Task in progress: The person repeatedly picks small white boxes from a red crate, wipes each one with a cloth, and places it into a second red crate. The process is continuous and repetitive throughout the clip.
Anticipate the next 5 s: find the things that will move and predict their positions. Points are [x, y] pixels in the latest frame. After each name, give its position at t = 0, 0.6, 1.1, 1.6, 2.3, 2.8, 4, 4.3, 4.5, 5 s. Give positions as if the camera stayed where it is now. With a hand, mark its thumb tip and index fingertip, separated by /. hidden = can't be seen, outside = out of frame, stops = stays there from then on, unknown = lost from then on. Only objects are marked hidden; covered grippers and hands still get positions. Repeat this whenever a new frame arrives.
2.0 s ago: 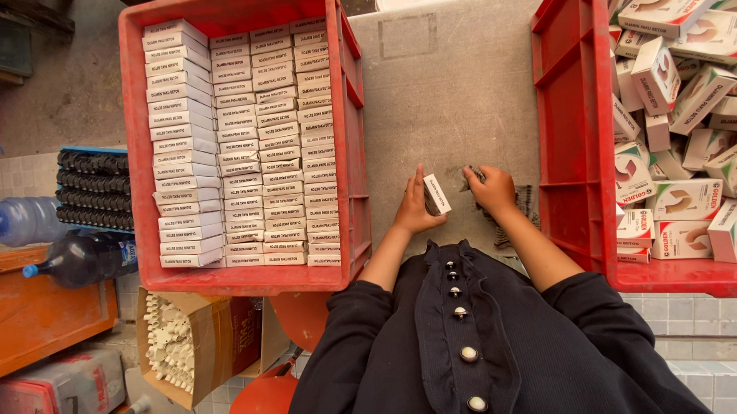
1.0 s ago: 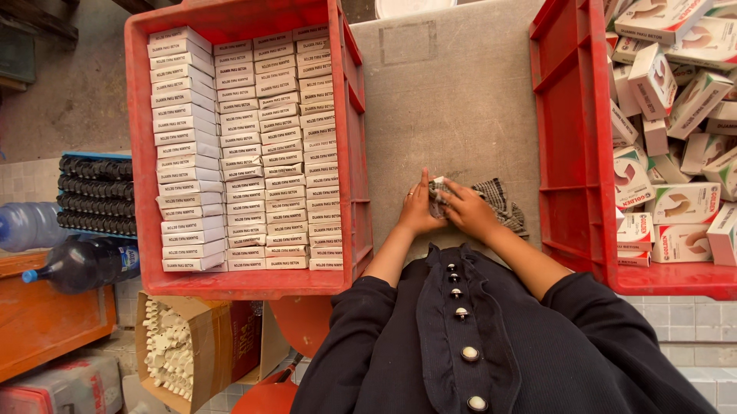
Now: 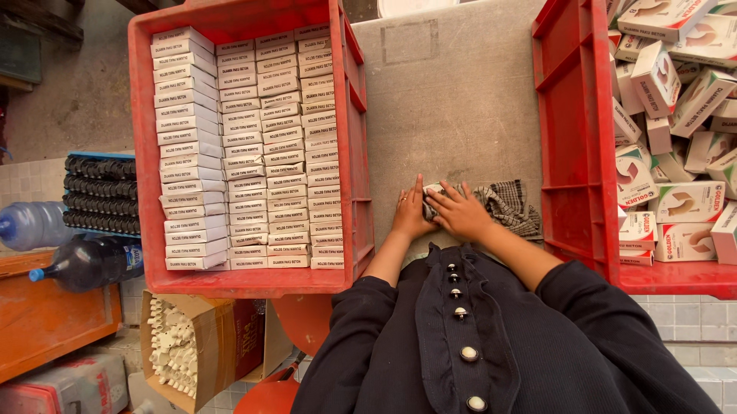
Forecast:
small white printed box: [433, 197] [429, 188] [400, 183] [202, 274] [194, 277] hidden hidden hidden hidden hidden
black and white checkered cloth: [504, 206] [514, 206] [423, 200] stops
left hand: [438, 225]/[419, 174] [451, 212]/[411, 182] [401, 226]/[355, 183] [201, 281]/[174, 285] [192, 283]/[170, 289] [191, 279]/[154, 279] [216, 246]/[181, 224] [213, 254]/[179, 223] [216, 237]/[177, 206] [236, 220]/[196, 189]
right hand: [431, 218]/[422, 196] [457, 200]/[459, 185] [448, 179]/[433, 167] [220, 258]/[219, 248] [211, 274]/[208, 263] [203, 275]/[222, 248] [199, 237]/[197, 233] [198, 227]/[209, 216] [160, 242]/[181, 201] [218, 221]/[211, 191]

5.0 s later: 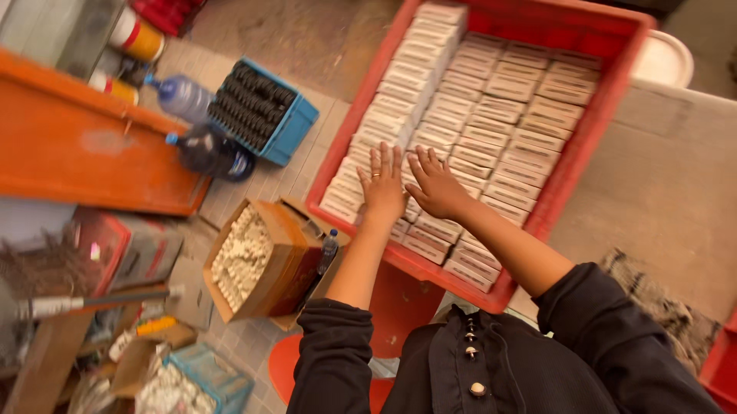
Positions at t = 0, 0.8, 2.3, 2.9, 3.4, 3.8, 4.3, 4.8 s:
black and white checkered cloth: [656, 301] [656, 301] [712, 330] [680, 342] [673, 331] [675, 328] [671, 305] [684, 314]
small white printed box: hidden outside [634, 273] [610, 276] [608, 273] [594, 276] [606, 284] [594, 285]
left hand: [408, 193]/[396, 148] outside [607, 292]/[632, 244] [594, 307]/[604, 248] [588, 302]/[604, 248] stops
right hand: [405, 187]/[410, 157] outside [653, 290]/[671, 272] [602, 299]/[609, 286] [580, 304]/[591, 274] [590, 294]/[596, 270] [638, 258]/[631, 245] [602, 282]/[596, 268]

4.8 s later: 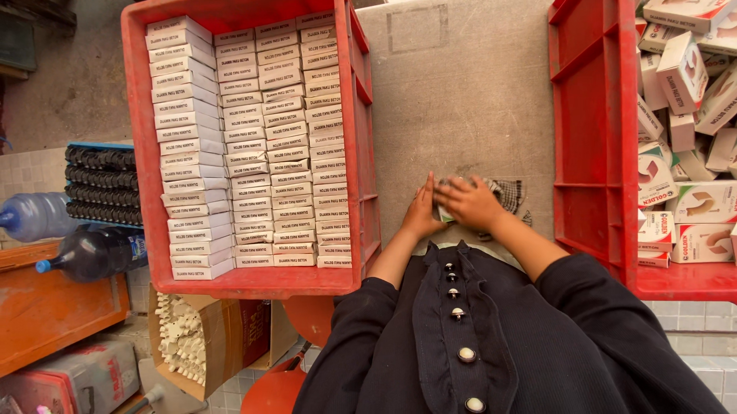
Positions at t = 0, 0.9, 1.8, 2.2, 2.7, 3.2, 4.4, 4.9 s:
black and white checkered cloth: [504, 198] [514, 203] [520, 218] [514, 207] [516, 208] stops
small white printed box: [443, 207] [448, 203] [451, 199] [446, 202] [448, 200] [449, 199] [459, 199] [465, 198]
left hand: [446, 226]/[431, 173] [448, 227]/[431, 173] [448, 227]/[432, 173] [450, 227]/[433, 172] [448, 228]/[431, 173] [449, 229]/[432, 173] [463, 220]/[445, 162] [471, 224]/[455, 161]
right hand: [442, 205]/[432, 196] [457, 197]/[447, 182] [464, 222]/[450, 209] [450, 201]/[441, 187] [455, 213]/[438, 198] [456, 214]/[439, 196] [462, 195]/[452, 185] [472, 187]/[464, 175]

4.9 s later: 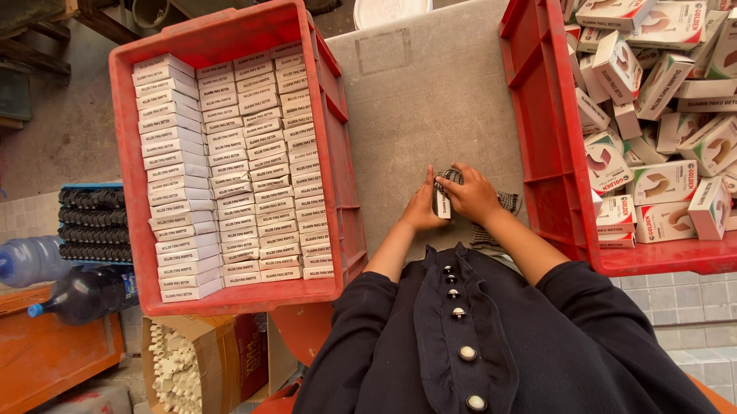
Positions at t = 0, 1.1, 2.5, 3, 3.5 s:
black and white checkered cloth: [493, 207] [500, 210] [494, 226] [493, 214] [492, 212]
right hand: [446, 188]/[438, 178] [442, 221]/[433, 205] [464, 194]/[458, 179] [454, 227]/[440, 219] [450, 223]/[438, 214]

